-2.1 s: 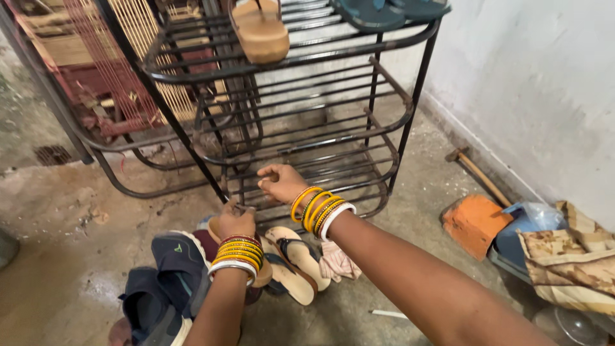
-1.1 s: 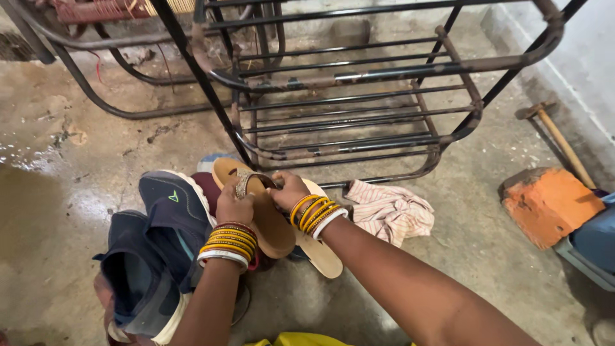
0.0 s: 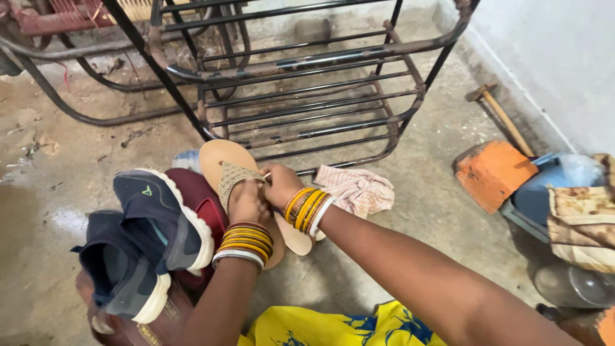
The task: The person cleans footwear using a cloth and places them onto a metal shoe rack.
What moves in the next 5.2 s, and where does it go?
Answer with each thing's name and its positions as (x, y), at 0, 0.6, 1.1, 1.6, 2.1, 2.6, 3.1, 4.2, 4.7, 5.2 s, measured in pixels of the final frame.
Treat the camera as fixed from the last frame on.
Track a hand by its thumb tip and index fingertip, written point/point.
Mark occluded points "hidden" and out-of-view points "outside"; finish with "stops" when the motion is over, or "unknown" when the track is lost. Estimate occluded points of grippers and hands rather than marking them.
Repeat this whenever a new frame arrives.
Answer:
tan sandal with beaded strap: (240, 190) (270, 189) (261, 195) (249, 179) (287, 177) (311, 174) (274, 156) (265, 131) (261, 132) (257, 130)
pink striped cloth: (356, 190) (356, 190) (335, 200) (343, 193) (324, 69) (306, 140) (365, 63) outside outside outside
left hand: (249, 174)/(258, 186) (260, 182)/(265, 181) (248, 185)/(251, 177) (239, 166)/(242, 166) (287, 136)/(296, 134) (273, 118)/(291, 110) (275, 132)/(279, 131) (281, 170)/(284, 169) (278, 168)/(284, 165) (291, 165)/(286, 164)
right hand: (260, 188)/(261, 179) (287, 215)/(290, 197) (342, 208)/(340, 183) (345, 194)/(361, 183) (352, 78)/(345, 44) (330, 195)/(296, 99) (366, 84)/(390, 14) (384, 70)/(357, 10) (367, 64)/(347, 16) (371, 68)/(339, 29)

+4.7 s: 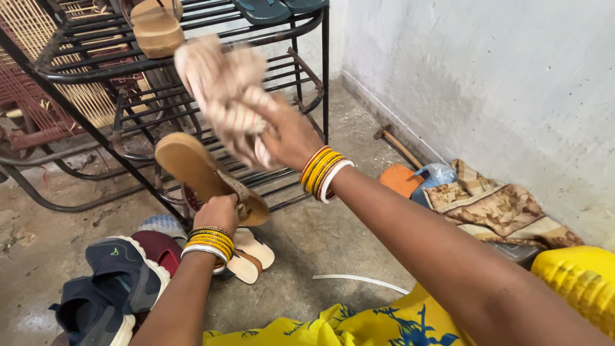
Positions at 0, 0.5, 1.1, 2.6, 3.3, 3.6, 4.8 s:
tan sandal with beaded strap: (211, 181) (209, 181) (216, 192) (226, 191) (233, 195) (231, 190) (237, 194)
pink striped cloth: (227, 96) (226, 104) (272, 192) (261, 176) (260, 132) (282, 193) (266, 136)
left hand: (230, 207)/(235, 205) (240, 203)/(236, 205) (190, 190)/(198, 180) (182, 190)/(221, 183) (188, 191)/(227, 187) (185, 187)/(221, 181) (195, 189)/(228, 189)
right hand: (264, 128)/(247, 106) (269, 130)/(246, 112) (287, 182)/(271, 177) (287, 171)/(270, 177) (276, 130)/(259, 119) (292, 181)/(277, 183) (283, 133)/(276, 128)

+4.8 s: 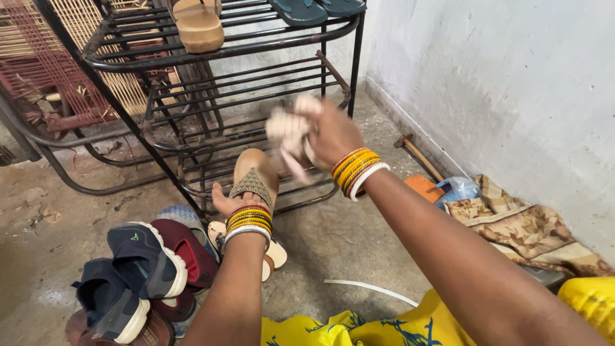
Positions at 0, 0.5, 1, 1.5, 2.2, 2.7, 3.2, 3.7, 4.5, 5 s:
tan sandal with beaded strap: (254, 190) (254, 188) (258, 191) (269, 209) (285, 223) (303, 222) (253, 201) (261, 205) stops
pink striped cloth: (291, 135) (293, 138) (283, 120) (267, 157) (281, 154) (253, 169) (273, 112) (277, 159) (307, 122) (293, 120)
left hand: (213, 182)/(244, 185) (218, 180)/(246, 189) (218, 177)/(248, 176) (229, 168)/(250, 148) (257, 171)/(262, 166) (262, 177)/(266, 180) (242, 178)/(246, 184) (239, 176)/(245, 180) (259, 179)/(264, 187) (235, 160)/(264, 179)
right hand: (309, 133)/(301, 128) (313, 136)/(300, 124) (314, 118)/(314, 115) (277, 155)/(268, 162) (292, 148)/(295, 144) (272, 207)/(264, 147) (293, 157)/(294, 127) (306, 173)/(299, 162) (329, 129)/(320, 110) (316, 132)/(308, 111)

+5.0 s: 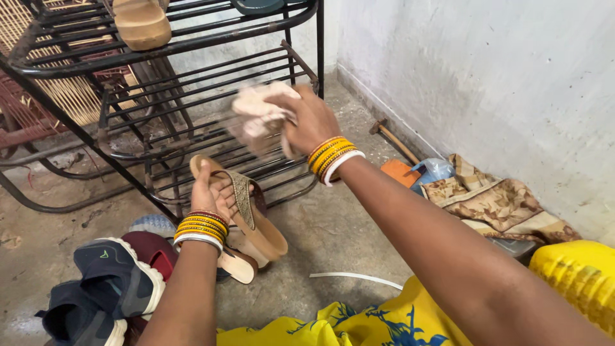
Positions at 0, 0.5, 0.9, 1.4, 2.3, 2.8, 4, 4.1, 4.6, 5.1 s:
tan sandal with beaded strap: (242, 208) (232, 199) (232, 189) (238, 211) (241, 211) (236, 205) (209, 171) (210, 168) (220, 163) (207, 166)
pink striped cloth: (259, 115) (254, 125) (288, 141) (281, 132) (291, 180) (264, 181) (184, 86) (155, 73) (146, 8) outside
left hand: (206, 162)/(241, 179) (180, 161)/(217, 176) (216, 174)/(219, 173) (241, 199)/(237, 184) (242, 198)/(236, 181) (231, 186)/(225, 184) (129, 118)/(162, 124) (128, 112)/(149, 93) (200, 116)/(200, 126) (216, 149)/(211, 132)
right hand: (285, 126)/(275, 105) (271, 127)/(255, 111) (302, 136)/(305, 114) (290, 134)/(291, 111) (311, 182)/(292, 176) (285, 183)/(266, 174) (235, 66)/(188, 78) (239, 74)/(192, 62) (221, 27)/(178, 11) (228, 9)/(179, 8)

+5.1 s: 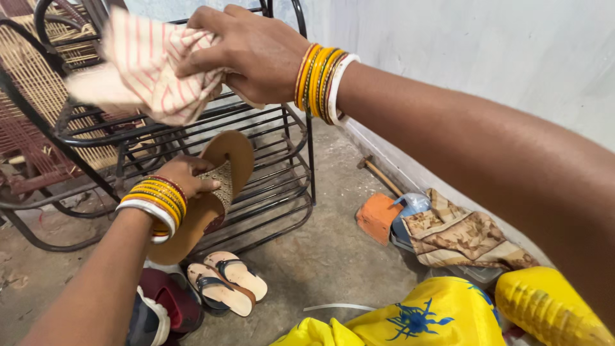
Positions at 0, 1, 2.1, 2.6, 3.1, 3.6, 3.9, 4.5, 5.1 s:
tan sandal with beaded strap: (207, 200) (212, 196) (197, 201) (193, 198) (184, 192) (194, 191) (200, 183) (191, 176) (181, 191)
pink striped cloth: (154, 72) (237, 103) (218, 147) (249, 164) (286, 186) (301, 199) (254, 197) (240, 203) (207, 172)
left hand: (215, 185)/(211, 170) (201, 173)/(203, 172) (139, 161)/(176, 176) (149, 168)/(174, 176) (163, 171)/(165, 168) (186, 171)/(171, 162) (200, 181)/(192, 156) (171, 178)/(177, 168) (175, 189)/(174, 188)
right hand: (228, 80)/(192, 81) (279, 99)/(252, 102) (233, 129)/(208, 124) (252, 138)/(231, 141) (270, 168)/(264, 172) (287, 181)/(264, 182) (264, 183)/(219, 155) (251, 194)/(196, 168) (250, 183)/(227, 174)

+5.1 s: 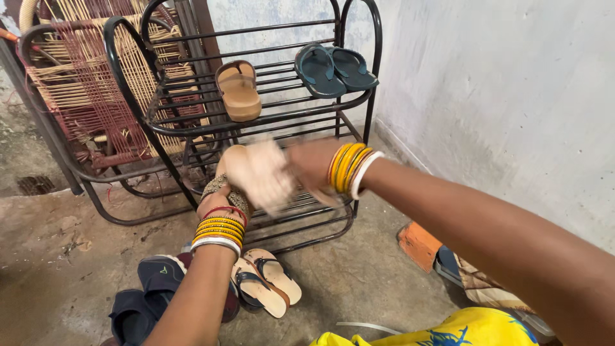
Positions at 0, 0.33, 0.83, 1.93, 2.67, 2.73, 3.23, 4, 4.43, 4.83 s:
tan sandal with beaded strap: (229, 186) (221, 205) (199, 183) (198, 189) (208, 198) (214, 195) (217, 185) (233, 194) (239, 198) (239, 201)
pink striped cloth: (264, 173) (244, 119) (263, 134) (332, 178) (290, 99) (272, 82) (287, 176) (239, 48) (296, 163) (339, 216)
left hand: (224, 184)/(222, 183) (237, 190)/(230, 186) (235, 202)/(238, 200) (232, 209)/(239, 205) (221, 188)/(217, 191) (219, 184)/(220, 190) (199, 181)/(198, 171) (193, 182)/(220, 171) (204, 189)/(231, 180) (205, 189)/(233, 180)
right hand: (304, 189)/(281, 177) (272, 125)/(253, 106) (285, 123)/(267, 111) (320, 156)/(310, 154) (312, 110)/(298, 90) (298, 102)/(289, 81) (303, 160)/(284, 156) (276, 88)/(266, 56) (303, 140)/(291, 140) (324, 200)/(303, 206)

